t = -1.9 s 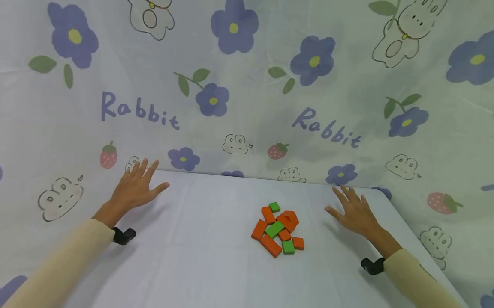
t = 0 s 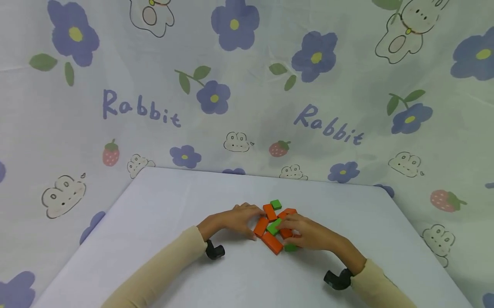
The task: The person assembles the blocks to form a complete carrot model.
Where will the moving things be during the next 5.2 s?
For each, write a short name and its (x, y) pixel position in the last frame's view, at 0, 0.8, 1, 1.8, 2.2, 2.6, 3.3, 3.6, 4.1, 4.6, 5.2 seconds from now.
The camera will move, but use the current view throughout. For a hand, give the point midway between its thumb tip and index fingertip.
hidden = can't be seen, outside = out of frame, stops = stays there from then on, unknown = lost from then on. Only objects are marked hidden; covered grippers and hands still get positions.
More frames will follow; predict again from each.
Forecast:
orange rectangular block: (261, 227) (232, 220) (226, 223) (226, 223) (226, 223) (224, 220) (222, 216) stops
orange rectangular block: (272, 243) (272, 243) (272, 244) (260, 225) (254, 219) (246, 216) (241, 214) (237, 215) (231, 216) stops
left hand: (257, 229) (229, 225) (222, 226) (222, 227) (221, 226) (220, 223) (218, 219) stops
right hand: (276, 241) (269, 249) (269, 248) (256, 228) (249, 222) (242, 218) (236, 216) (232, 217) (226, 219) stops

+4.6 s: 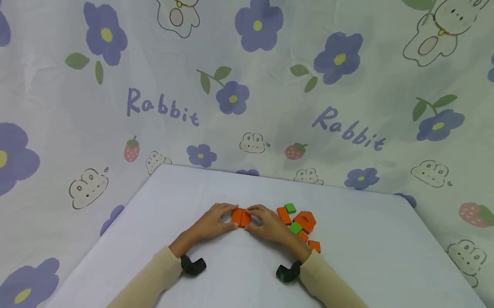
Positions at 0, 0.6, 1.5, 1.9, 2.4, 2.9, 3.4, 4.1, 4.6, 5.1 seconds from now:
orange rectangular block: (284, 216) (284, 216) (284, 216) (284, 216) (283, 215) (284, 216) (273, 207) (261, 216) (258, 219) (258, 220)
right hand: (240, 221) (240, 221) (270, 208) (282, 215) (280, 219) (279, 219) (268, 211) (255, 221) (251, 224) (251, 224)

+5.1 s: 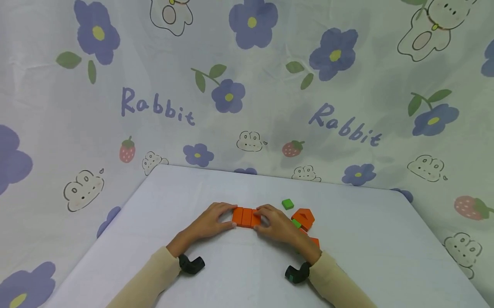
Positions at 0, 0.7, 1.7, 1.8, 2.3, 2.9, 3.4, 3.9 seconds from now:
right hand: (249, 223) (249, 223) (249, 223) (249, 221) (304, 221) (312, 245) (310, 244) (313, 241)

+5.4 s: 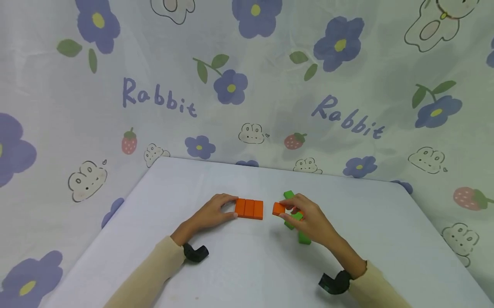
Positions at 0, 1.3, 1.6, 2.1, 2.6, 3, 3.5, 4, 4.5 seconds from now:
small orange square block: (279, 209) (243, 220) stops
right hand: (276, 214) (239, 223) (239, 224) (239, 226) (239, 225) (243, 215) (277, 215) (302, 233) (302, 230)

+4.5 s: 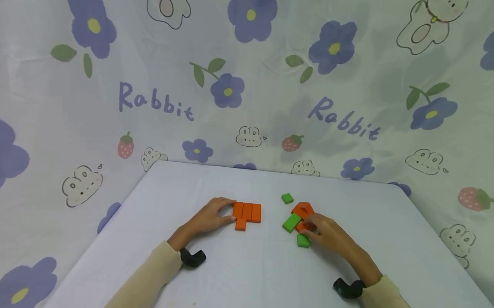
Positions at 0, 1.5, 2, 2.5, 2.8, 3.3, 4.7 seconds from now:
small orange square block: (301, 228) (306, 227) (304, 221) (279, 217) (267, 217) (255, 221) (250, 225)
right hand: (300, 233) (306, 233) (303, 227) (277, 221) (264, 222) (253, 225) (247, 229)

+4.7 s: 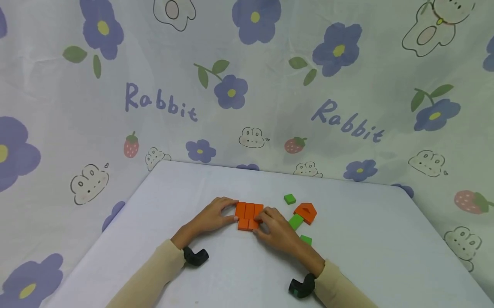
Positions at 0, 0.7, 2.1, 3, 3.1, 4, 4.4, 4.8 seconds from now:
long orange block: (305, 216) (305, 216) (304, 215) (305, 213) (305, 212) (293, 209) (282, 213) (268, 218)
right hand: (250, 229) (249, 230) (307, 218) (305, 220) (306, 219) (295, 214) (283, 218) (268, 223)

